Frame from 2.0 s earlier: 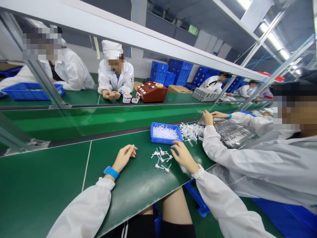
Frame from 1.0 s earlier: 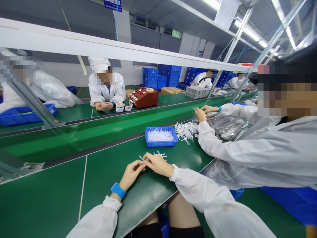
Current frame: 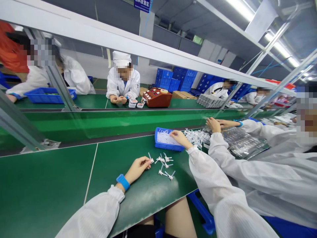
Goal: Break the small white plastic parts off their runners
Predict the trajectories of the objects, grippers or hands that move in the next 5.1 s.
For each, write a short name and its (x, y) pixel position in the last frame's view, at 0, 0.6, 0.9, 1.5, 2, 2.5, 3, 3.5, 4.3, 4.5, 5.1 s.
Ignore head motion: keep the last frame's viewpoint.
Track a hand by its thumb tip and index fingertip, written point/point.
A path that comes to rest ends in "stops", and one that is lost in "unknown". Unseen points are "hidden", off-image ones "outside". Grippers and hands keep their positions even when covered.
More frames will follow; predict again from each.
white plastic part with thin stem: (151, 159) (138, 149) (138, 149) (140, 150) (140, 150) stops
thin translucent plastic strip: hidden (145, 144) (142, 153) (143, 153) (143, 153) hidden hidden hidden hidden hidden hidden
left hand: (153, 161)/(152, 164) (140, 150)/(140, 153) (140, 151)/(139, 154) (142, 151)/(140, 155) (143, 152)/(141, 155) (144, 152)/(142, 155) (142, 151)/(141, 155) (143, 152)/(142, 155) stops
right hand: (170, 134)/(170, 135) (147, 144)/(145, 146) (144, 152)/(143, 156) (144, 153)/(143, 157) (144, 154)/(143, 158) (145, 153)/(144, 158) stops

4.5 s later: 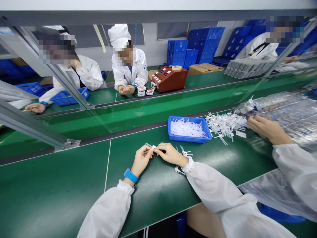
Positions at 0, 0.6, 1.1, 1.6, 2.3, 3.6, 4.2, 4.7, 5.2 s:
left hand: (155, 149)/(154, 153) (156, 149)/(155, 153) (153, 148)/(152, 155) (153, 148)/(154, 155) (154, 147)/(154, 154) (149, 145)/(150, 148) (153, 148)/(153, 152) stops

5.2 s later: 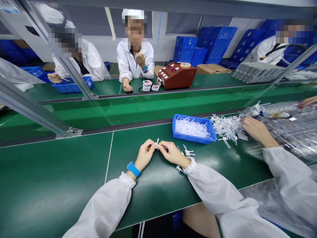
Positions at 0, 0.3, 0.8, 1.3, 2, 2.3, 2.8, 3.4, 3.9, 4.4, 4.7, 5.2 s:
white plastic part with thin stem: (157, 145) (156, 144) (156, 143) (155, 143) (163, 141) (206, 135) hidden hidden hidden hidden hidden hidden
white plastic part with thin stem: hidden hidden hidden hidden hidden (189, 152) (189, 152) (187, 154) (168, 152) (156, 149) (154, 146) (153, 145)
left hand: (158, 144)/(158, 148) (155, 142)/(156, 145) (155, 142)/(155, 143) (153, 142)/(152, 141) (149, 140)/(151, 144) (151, 141)/(151, 146) (154, 144)/(148, 151) (159, 148)/(145, 155) (167, 158)/(166, 156) (159, 151)/(160, 151) (157, 149)/(158, 149) (155, 148)/(157, 147)
right hand: (158, 147)/(159, 151) (159, 145)/(157, 149) (161, 144)/(158, 144) (159, 146)/(155, 143) (172, 147)/(165, 146) (203, 138)/(199, 136) (224, 134)/(228, 127) (191, 154)/(191, 155) (172, 154)/(172, 155) (163, 152)/(163, 151) (180, 123)/(181, 123) (182, 117)/(182, 117)

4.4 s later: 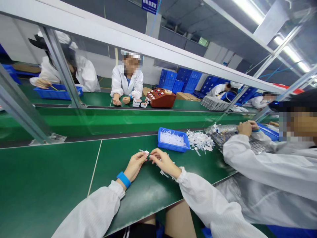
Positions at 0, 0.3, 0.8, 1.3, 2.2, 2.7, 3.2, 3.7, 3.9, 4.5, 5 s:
white plastic part with thin stem: (146, 153) (144, 151) (143, 150) (140, 146) (143, 147) stops
thin translucent plastic strip: hidden hidden (167, 129) (147, 147) (145, 151) (145, 151) hidden hidden hidden hidden hidden
left hand: (148, 155)/(149, 155) (146, 153)/(146, 154) (145, 152)/(145, 152) (142, 149)/(142, 149) (145, 149)/(144, 151) stops
right hand: (151, 155)/(151, 155) (165, 134)/(165, 134) (166, 129)/(166, 129) (148, 148)/(148, 147) (146, 151)/(145, 153) stops

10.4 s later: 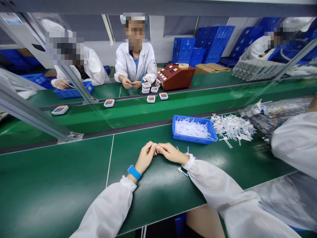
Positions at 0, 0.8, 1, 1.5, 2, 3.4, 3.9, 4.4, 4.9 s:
right hand: (157, 148)/(158, 155) (157, 148)/(157, 155) (157, 148)/(157, 154) (157, 148)/(157, 154) (157, 147)/(157, 152) (157, 146)/(159, 146) stops

